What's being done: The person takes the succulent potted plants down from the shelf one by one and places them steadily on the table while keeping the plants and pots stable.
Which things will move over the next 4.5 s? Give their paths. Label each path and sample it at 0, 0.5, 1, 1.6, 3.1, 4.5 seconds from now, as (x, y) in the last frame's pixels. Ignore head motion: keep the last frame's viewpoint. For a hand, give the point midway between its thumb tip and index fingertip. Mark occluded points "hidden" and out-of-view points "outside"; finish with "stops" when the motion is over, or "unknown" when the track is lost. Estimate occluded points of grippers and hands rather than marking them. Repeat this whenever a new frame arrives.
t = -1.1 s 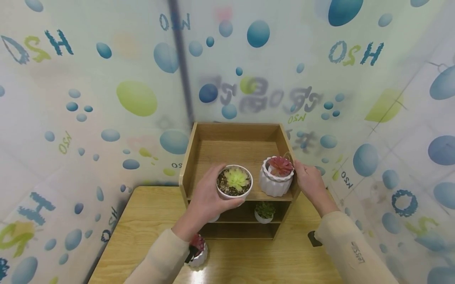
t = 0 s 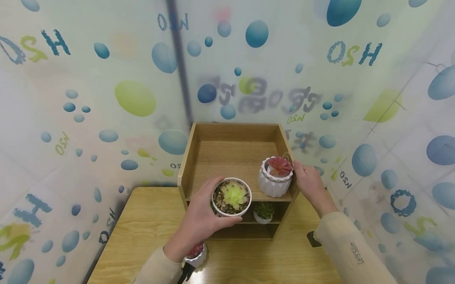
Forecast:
yellow-green succulent in smooth white pot: (232, 197) (232, 203) (230, 206) (230, 209) (230, 218) (227, 227)
left hand: (230, 198) (229, 203) (229, 206) (227, 209) (228, 218) (225, 227)

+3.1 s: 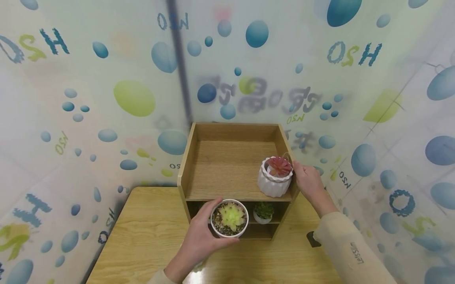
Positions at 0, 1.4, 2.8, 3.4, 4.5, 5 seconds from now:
yellow-green succulent in smooth white pot: (230, 219) (227, 228) (228, 242) (226, 245) stops
left hand: (228, 218) (225, 228) (224, 243) (222, 246) stops

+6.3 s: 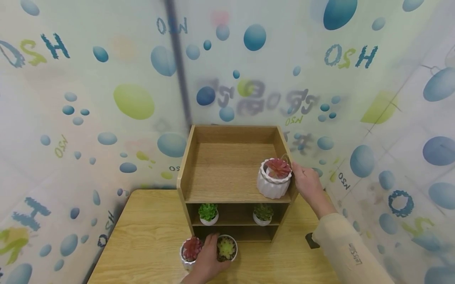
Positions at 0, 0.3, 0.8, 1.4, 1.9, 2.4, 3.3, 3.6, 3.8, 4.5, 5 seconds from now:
left hand: (222, 249) (221, 249) (218, 242) (214, 223) (207, 198) (202, 179) (187, 156) (186, 157) (186, 158) (183, 161) (182, 162)

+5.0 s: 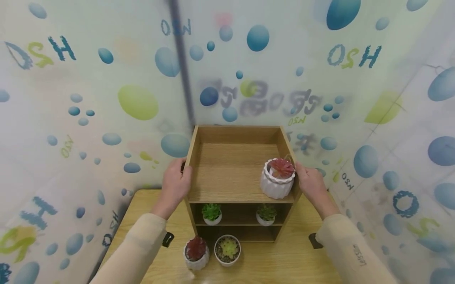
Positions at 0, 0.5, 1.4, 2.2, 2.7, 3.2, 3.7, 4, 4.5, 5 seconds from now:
red succulent in ribbed white pot: (278, 178) (278, 178) (278, 178) (277, 178) (277, 177) (277, 178) (277, 180) (280, 180) (282, 185) (282, 195)
right hand: (297, 173) (298, 174) (287, 167) (275, 171) (273, 175) (273, 171) (273, 172) (274, 173) (277, 178) (278, 189)

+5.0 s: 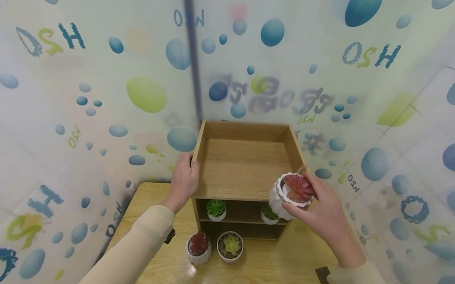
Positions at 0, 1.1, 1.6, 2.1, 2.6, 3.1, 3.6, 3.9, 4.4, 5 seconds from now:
red succulent in ribbed white pot: (291, 196) (296, 212) (295, 217) (290, 224) (285, 230) (281, 234) (279, 236) (277, 238) (272, 241) (269, 244)
right hand: (287, 188) (292, 208) (291, 214) (285, 221) (280, 228) (277, 230) (275, 234) (273, 235) (267, 237) (263, 242)

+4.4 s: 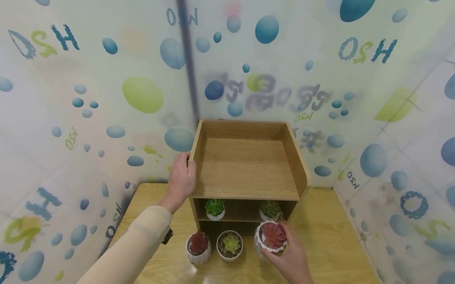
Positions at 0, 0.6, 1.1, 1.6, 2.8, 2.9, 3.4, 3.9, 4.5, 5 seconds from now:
red succulent in ribbed white pot: (270, 240) (267, 242) (265, 245) (264, 246) (260, 248) stops
right hand: (265, 236) (262, 240) (260, 243) (258, 245) (254, 247) (254, 248) (254, 247) (253, 248) (269, 244) (273, 236)

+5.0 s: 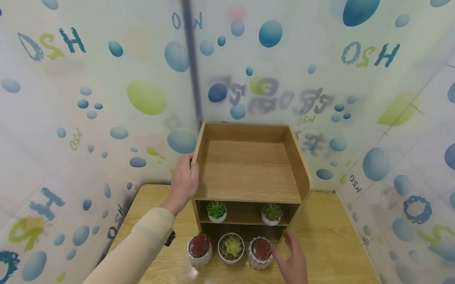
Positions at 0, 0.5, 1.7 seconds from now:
right hand: (275, 239) (273, 227) (270, 214)

